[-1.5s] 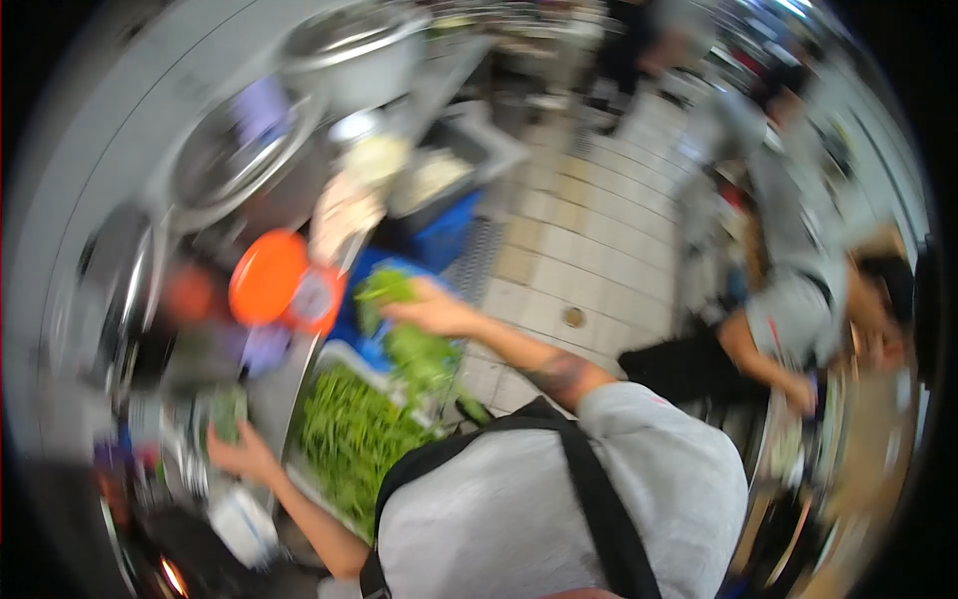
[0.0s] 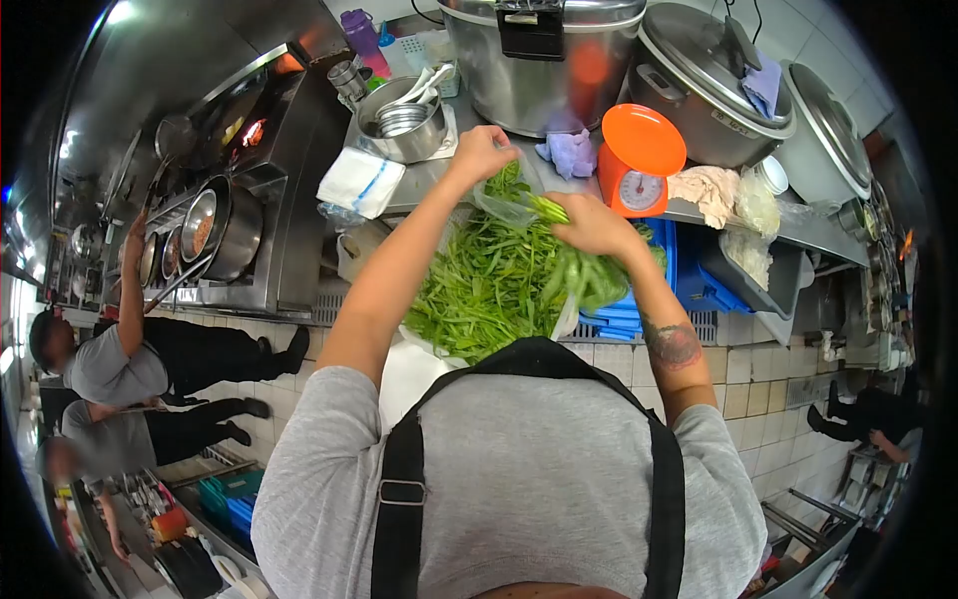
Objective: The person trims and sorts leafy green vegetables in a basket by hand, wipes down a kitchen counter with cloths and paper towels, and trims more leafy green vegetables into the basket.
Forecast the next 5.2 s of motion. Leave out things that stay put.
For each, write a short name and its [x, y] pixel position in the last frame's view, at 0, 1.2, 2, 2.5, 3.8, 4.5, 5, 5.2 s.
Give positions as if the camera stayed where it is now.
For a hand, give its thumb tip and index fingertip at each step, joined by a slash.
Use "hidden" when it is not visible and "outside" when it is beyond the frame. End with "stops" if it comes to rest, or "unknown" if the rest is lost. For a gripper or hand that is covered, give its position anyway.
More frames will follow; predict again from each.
clear plastic bag: [504, 201] [533, 198] [547, 257] [534, 295] [640, 132] [622, 142] stops
bunch of leafy greens: [576, 247] [550, 216] [531, 253] [530, 292] [640, 125] [630, 134] stops
left hand: [518, 152]/[500, 147] [539, 211]/[545, 204] [580, 286]/[581, 281] [512, 239]/[522, 246] [559, 258]/[565, 249] [498, 271]/[499, 261] [508, 272]/[523, 261] [507, 254]/[532, 242]
right hand: [555, 229]/[535, 202] [517, 207]/[509, 202] [535, 260]/[531, 251] [547, 277]/[541, 268] [641, 128]/[658, 133] [556, 199]/[637, 174] [495, 319]/[503, 299] [489, 324]/[503, 305]

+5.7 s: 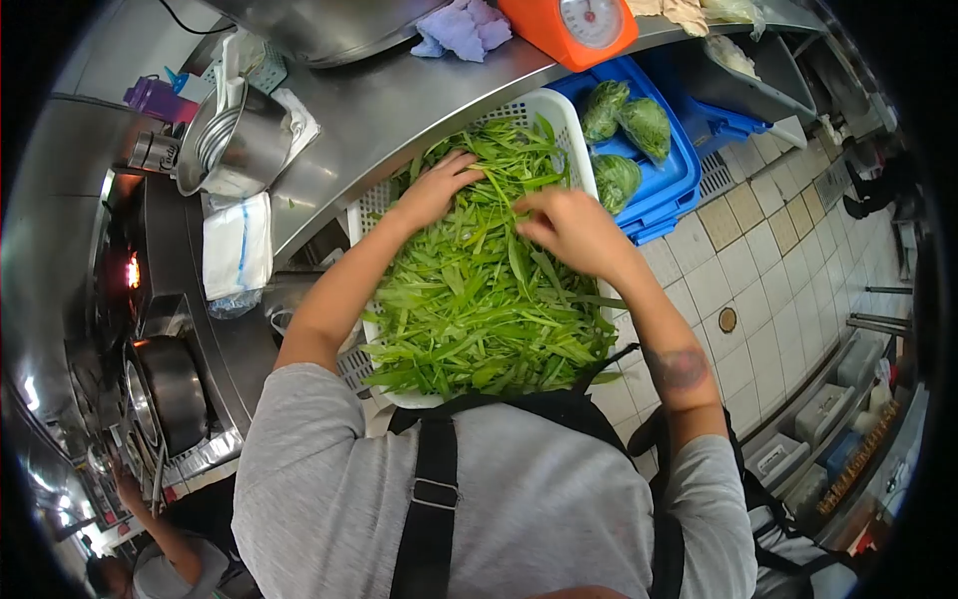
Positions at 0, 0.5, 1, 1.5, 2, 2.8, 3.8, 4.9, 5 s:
small bunch of water spinach stems: hidden hidden hidden [487, 172] [472, 208] [437, 283] [481, 274] [577, 347] [572, 349]
left hand: [447, 193]/[480, 174] [432, 190]/[462, 170] [425, 221]/[453, 189] [395, 240]/[413, 215] [458, 206]/[458, 195] [417, 269]/[436, 265] [448, 240]/[479, 237] [395, 229]/[409, 215] [389, 253]/[398, 238]
right hand: [524, 240]/[521, 211] [529, 257]/[528, 258] [487, 213]/[494, 194] [509, 157]/[509, 142] [490, 205]/[481, 193] [450, 266]/[450, 236] [521, 238]/[497, 215] [544, 303]/[545, 290] [541, 309]/[542, 296]

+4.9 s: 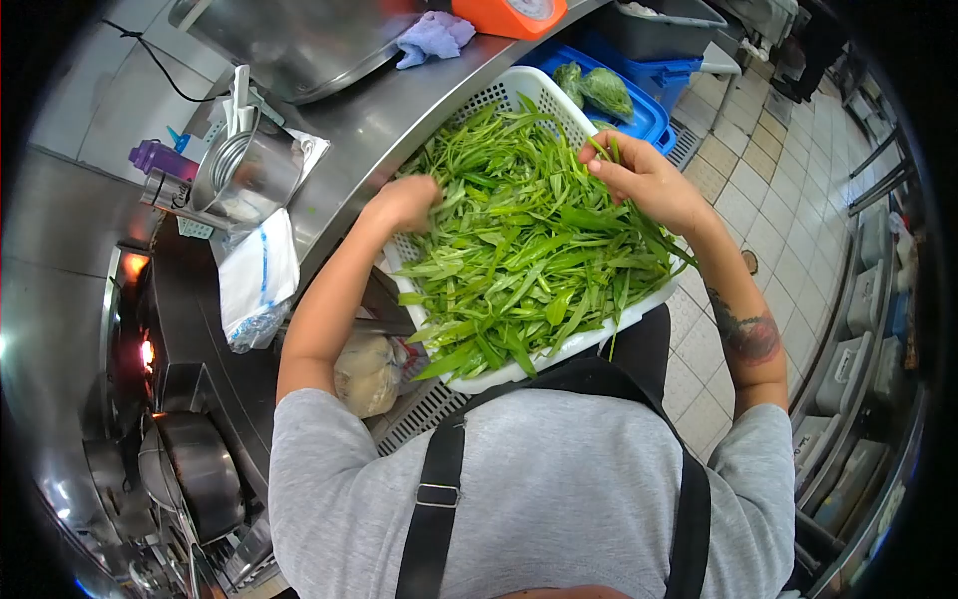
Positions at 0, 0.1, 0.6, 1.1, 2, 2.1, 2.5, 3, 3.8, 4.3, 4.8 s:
small bunch of water spinach stems: [636, 202] [634, 208] [599, 262] [612, 278] [576, 117] [617, 122] [628, 189] [617, 199] [581, 157] [573, 169] [577, 183]
water spinach stalk with long leaves: hidden hidden hidden hidden hidden hidden hidden hidden [426, 108] [506, 133] [435, 131]
yellow leaf: hidden hidden hidden hidden hidden hidden hidden hidden [534, 159] [528, 192] [455, 183]
left hand: [419, 216]/[430, 202] [420, 233]/[425, 221] [490, 151]/[472, 142] [442, 126]/[452, 100] [492, 94]/[498, 98] [487, 112]/[485, 115] [504, 152]/[499, 143] [460, 126]/[457, 119] [437, 133]/[434, 137] [483, 112]/[485, 109] [394, 101]/[395, 105]
right hand: [589, 165]/[584, 165] [589, 173]/[584, 173] [583, 228]/[572, 221] [592, 250]/[584, 243] [559, 53]/[540, 64] [618, 48]/[596, 65] [623, 109]/[607, 127] [571, 146]/[569, 155] [529, 132]/[541, 128] [524, 146]/[537, 150] [545, 183]/[551, 155]

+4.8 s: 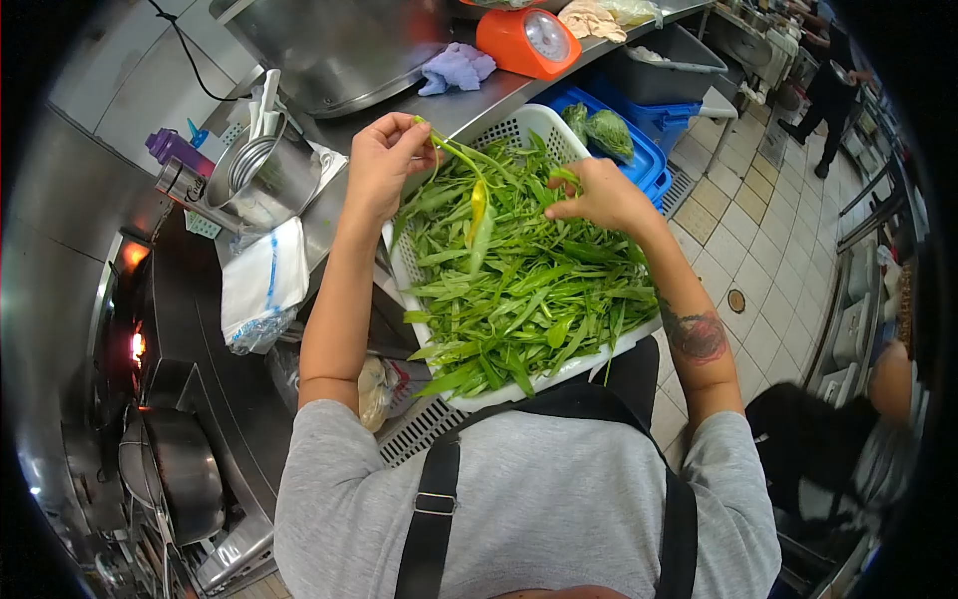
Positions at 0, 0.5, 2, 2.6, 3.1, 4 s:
small bunch of water spinach stems: [584, 217] [588, 225] [616, 205] [621, 243] [520, 181] [547, 176]
water spinach stalk with long leaves: [461, 157] [483, 143] hidden hidden hidden hidden
yellow leaf: [477, 207] [528, 224] [515, 266] stops
water spinach stalk: hidden hidden hidden [489, 135] [472, 146] [486, 140]
left hand: [427, 124]/[427, 129] [435, 110]/[436, 117] [531, 128]/[521, 130] [471, 112]/[465, 110] [462, 110]/[457, 113] [466, 89]/[473, 95]
right hand: [554, 215]/[561, 190] [573, 222]/[570, 198] [610, 140]/[605, 148] [615, 179]/[596, 181] [499, 154]/[510, 147] [506, 132]/[512, 135]

